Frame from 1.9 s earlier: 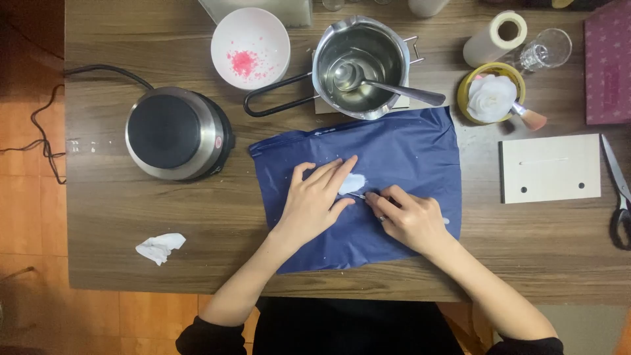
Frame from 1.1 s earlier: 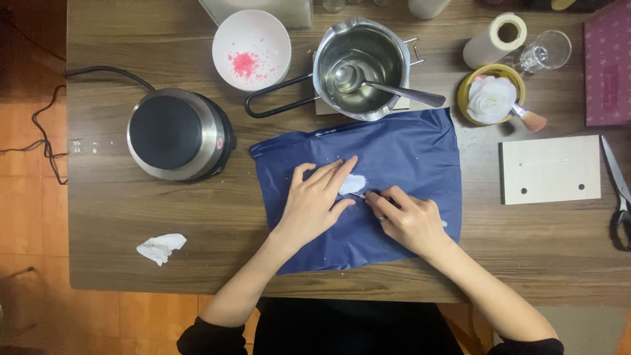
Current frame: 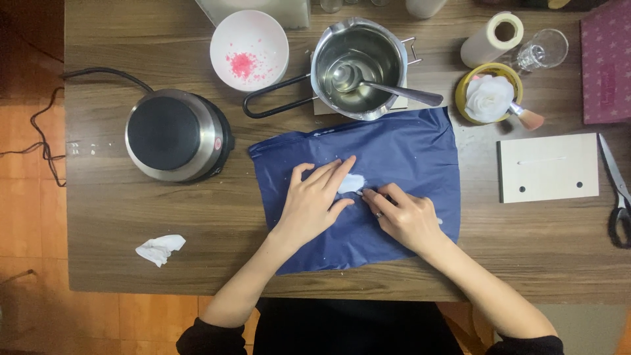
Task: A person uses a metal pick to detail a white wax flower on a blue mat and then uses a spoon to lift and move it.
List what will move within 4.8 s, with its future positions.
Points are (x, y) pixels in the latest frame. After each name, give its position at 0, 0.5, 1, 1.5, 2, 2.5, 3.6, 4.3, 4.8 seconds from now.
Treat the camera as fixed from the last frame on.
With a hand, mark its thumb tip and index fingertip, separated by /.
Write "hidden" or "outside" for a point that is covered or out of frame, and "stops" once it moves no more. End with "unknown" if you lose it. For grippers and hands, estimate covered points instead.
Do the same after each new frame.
thin metal pick: (397, 206) (398, 207) (396, 206) (397, 207) (396, 206) (403, 207) (409, 193) stops
left hand: (351, 200)/(354, 159) (348, 199)/(353, 158) (329, 198)/(320, 187) (328, 199)/(318, 190) (328, 198)/(318, 191) (341, 193)/(339, 191) (335, 188)/(337, 193) stops
right hand: (374, 198)/(370, 197) (374, 196)/(370, 196) (371, 200)/(368, 200) (376, 201)/(373, 203) (373, 196)/(371, 199) (381, 200)/(378, 198) (379, 186)/(378, 186) (383, 185)/(380, 185) (385, 185)/(382, 185)

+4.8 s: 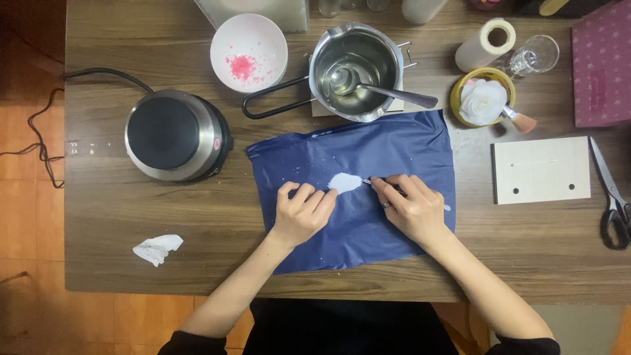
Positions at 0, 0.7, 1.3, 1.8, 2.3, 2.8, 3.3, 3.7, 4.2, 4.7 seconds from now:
thin metal pick: (405, 194) (409, 193) (401, 199) (399, 199) (397, 200) (395, 205) (399, 212) (400, 174) (400, 182) (400, 182)
left hand: (330, 189)/(333, 195) (331, 190)/(332, 193) (333, 192)/(333, 195) (331, 192)/(331, 194) (332, 195)/(324, 173) (334, 196)/(325, 176) (333, 206)/(338, 180) (328, 185)/(325, 178) (345, 208)/(335, 178) (343, 207)/(337, 181)
right hand: (381, 185)/(379, 185) (386, 184)/(386, 186) (377, 192)/(372, 193) (378, 192)/(371, 190) (373, 193)/(369, 191) (373, 202)/(364, 195) (368, 216)/(369, 216) (394, 175)/(396, 173) (352, 193)/(357, 181) (353, 197)/(357, 185)

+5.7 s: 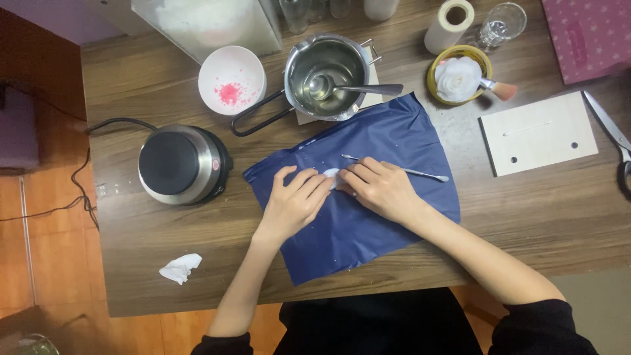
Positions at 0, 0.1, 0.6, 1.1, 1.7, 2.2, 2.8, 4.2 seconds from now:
flat white wax petal: (333, 177) (333, 177) (334, 176) (350, 167) (328, 172) (328, 171) (317, 165) (306, 216)
white wax flower: (457, 79) (457, 79) (457, 79) (457, 79) (457, 79) (455, 78) (399, 161) (315, 213)
left hand: (328, 190)/(333, 182) (327, 188)/(329, 183) (329, 184)/(330, 181) (355, 208)/(359, 191) (331, 180)/(333, 161) (325, 181)/(335, 162) (316, 180)/(322, 156) (313, 223)/(294, 217)
right hand: (350, 185)/(348, 179) (350, 186)/(347, 178) (348, 180)/(349, 178) (364, 177)/(357, 170) (461, 80)/(462, 83) (454, 78)/(465, 79) (402, 159)/(425, 164) (322, 227)/(324, 217)

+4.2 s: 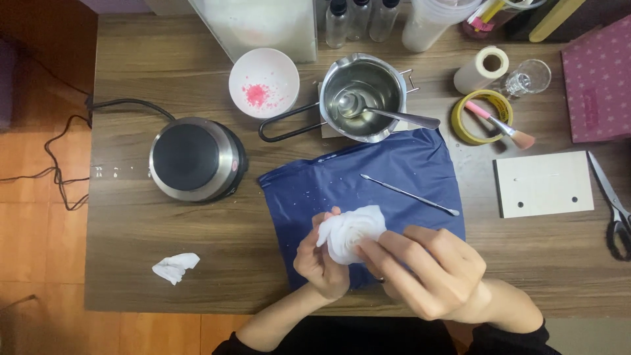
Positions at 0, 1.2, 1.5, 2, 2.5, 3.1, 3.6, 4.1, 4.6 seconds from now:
flat white wax petal: (326, 231) (335, 219) (330, 231) (338, 227) hidden hidden hidden hidden hidden
white wax flower: (355, 235) (365, 239) (364, 241) (365, 241) (361, 249) (356, 251) (376, 242) stops
left hand: (332, 239)/(319, 232) (346, 235)/(341, 235) (348, 254)/(338, 235) (376, 255)/(331, 231) (372, 250)/(354, 231) (374, 253)/(346, 225) (357, 246)/(372, 207) (347, 231)/(360, 218) (361, 254)/(361, 222)
right hand: (371, 253)/(369, 242) (370, 247)/(378, 245) (370, 249)/(376, 245) (371, 251)/(381, 247) (366, 257)/(381, 257) (365, 263)/(375, 258) (398, 247)/(394, 241) (395, 246)/(384, 245) (388, 256)/(391, 249)

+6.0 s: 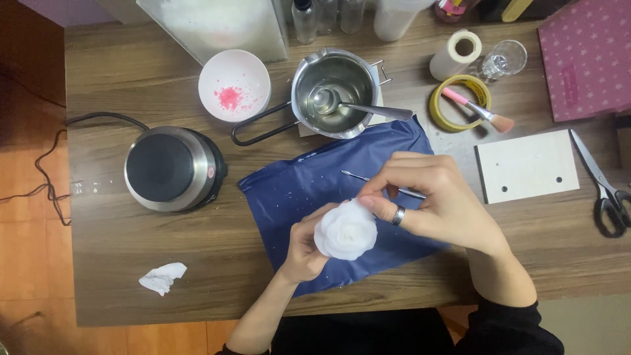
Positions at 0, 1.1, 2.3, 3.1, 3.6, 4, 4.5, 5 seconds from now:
white wax flower: (346, 231) (330, 222) (336, 236) (324, 234) (320, 235) (334, 237) (342, 234) (329, 224)
left hand: (340, 238)/(350, 230) (329, 232)/(325, 197) (317, 249)/(345, 225) (329, 247)/(324, 208) (321, 252)/(319, 207) (335, 252)/(335, 239) (344, 240)/(346, 242) (325, 233)/(332, 216)
right hand: (359, 202)/(364, 203) (354, 202)/(358, 206) (406, 241)/(366, 229) (362, 221)/(354, 231) (354, 218)/(351, 223) (367, 217)/(357, 205) (365, 211)/(360, 209) (356, 250)/(362, 234)

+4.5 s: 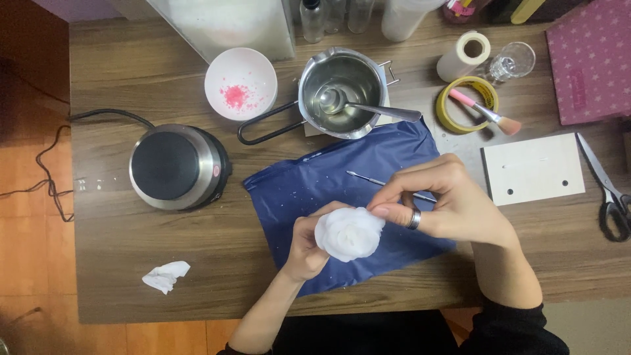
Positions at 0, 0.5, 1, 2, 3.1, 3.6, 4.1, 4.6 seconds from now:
white wax flower: (349, 233) (335, 223) (338, 232) (336, 228) (346, 232) (340, 220) stops
left hand: (350, 239)/(352, 241) (331, 232)/(337, 215) (330, 242)/(332, 218) (342, 235)/(340, 237) (335, 231)/(344, 211) (326, 227)/(327, 210) (322, 218)/(321, 211) (322, 219)/(332, 205)
right hand: (373, 210)/(369, 208) (365, 249)/(371, 233) (375, 255)/(353, 237) (360, 243)/(350, 233) (364, 214)/(362, 214) (353, 226)/(355, 219) (347, 235)/(351, 231) (347, 239)/(348, 230)

